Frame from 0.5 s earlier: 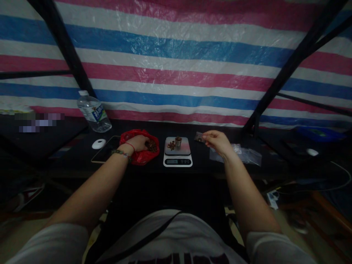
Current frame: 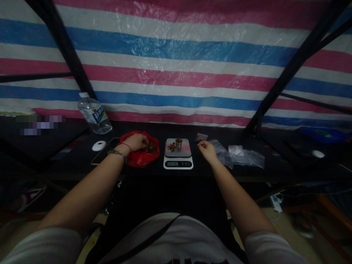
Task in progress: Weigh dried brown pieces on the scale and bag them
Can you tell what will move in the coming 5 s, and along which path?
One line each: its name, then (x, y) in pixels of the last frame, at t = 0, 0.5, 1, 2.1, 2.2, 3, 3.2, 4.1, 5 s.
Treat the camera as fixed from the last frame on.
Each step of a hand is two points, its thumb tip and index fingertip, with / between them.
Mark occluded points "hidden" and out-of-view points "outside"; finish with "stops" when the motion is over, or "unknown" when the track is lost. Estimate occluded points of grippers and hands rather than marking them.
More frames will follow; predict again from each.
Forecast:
small clear zip bag: (218, 146) (218, 146) (218, 146) (215, 144) (214, 145) (204, 137) (183, 148) (167, 149) (166, 156)
left hand: (146, 146)/(148, 146) (146, 144)/(146, 144) (163, 143)/(164, 143) (148, 141)/(147, 141) (145, 142)/(145, 143) (169, 150)/(171, 145) (177, 154)/(179, 149) (166, 154)/(166, 156) (166, 158)/(165, 163)
right hand: (199, 144)/(199, 146) (199, 147)/(198, 147) (202, 146)/(200, 147) (211, 146)/(214, 142) (212, 148)/(214, 144) (209, 136)/(207, 139) (189, 146)/(189, 146) (170, 156)/(171, 145) (172, 158)/(167, 154)

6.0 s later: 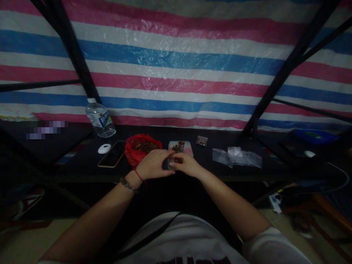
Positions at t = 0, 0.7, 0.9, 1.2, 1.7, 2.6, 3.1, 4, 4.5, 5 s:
small clear zip bag: (171, 162) (169, 147) (166, 151) (170, 153) (171, 154) (172, 151) (164, 151) (164, 147) (167, 149) (167, 149)
left hand: (174, 172)/(176, 154) (173, 151)/(171, 144) (171, 155)/(169, 146) (175, 159)/(173, 148) (176, 160)/(173, 149) (174, 157)/(172, 147) (167, 152)/(166, 148) (170, 149)/(167, 141) (170, 154)/(168, 143) (171, 153)/(170, 144)
right hand: (171, 165)/(168, 162) (180, 148)/(181, 143) (180, 149)/(179, 142) (178, 155)/(180, 145) (178, 156)/(177, 147) (180, 152)/(176, 141) (191, 149)/(189, 140) (182, 151)/(178, 144) (176, 151)/(172, 150) (177, 149)/(174, 149)

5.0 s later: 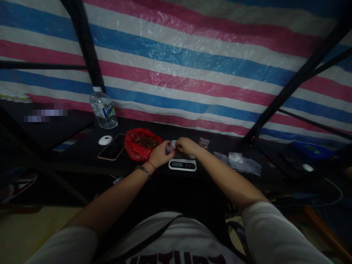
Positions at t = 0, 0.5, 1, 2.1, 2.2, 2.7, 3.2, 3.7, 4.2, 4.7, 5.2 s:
bunch of dried star anise pieces: (178, 147) (173, 142) (168, 142) (165, 143) hidden hidden hidden hidden hidden hidden hidden
left hand: (174, 152)/(172, 143) (174, 152)/(172, 143) (171, 150)/(169, 143) (171, 149)/(167, 143) (171, 149)/(167, 143) (171, 150)/(168, 144) (171, 149)/(168, 144) (171, 149)/(168, 145) (171, 152)/(169, 146) (171, 151)/(168, 145) (179, 158)/(174, 137)
right hand: (179, 148)/(176, 148) (171, 146)/(167, 145) (168, 147)/(163, 144) (166, 143)/(163, 142) (169, 139)/(167, 138) (173, 149)/(172, 146) (179, 151)/(177, 149) (180, 149)/(177, 147) (171, 147)/(168, 146) (167, 145)/(165, 144) (179, 151)/(177, 153)

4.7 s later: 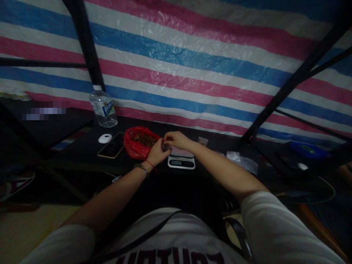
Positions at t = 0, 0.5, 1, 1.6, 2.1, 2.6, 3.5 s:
small clear zip bag: (166, 147) (173, 149) (183, 155) (181, 150) (180, 155) stops
left hand: (170, 149)/(168, 144) (178, 156)/(173, 136) (184, 164)/(184, 158) (183, 158)/(183, 153) (180, 152)/(178, 151) (178, 147)/(175, 147) (179, 149)/(176, 148)
right hand: (166, 143)/(164, 143) (178, 149)/(177, 151) (187, 152)/(187, 153) (184, 153)/(183, 149) (185, 150)/(185, 149) (187, 148)/(187, 148) (185, 150)/(184, 150)

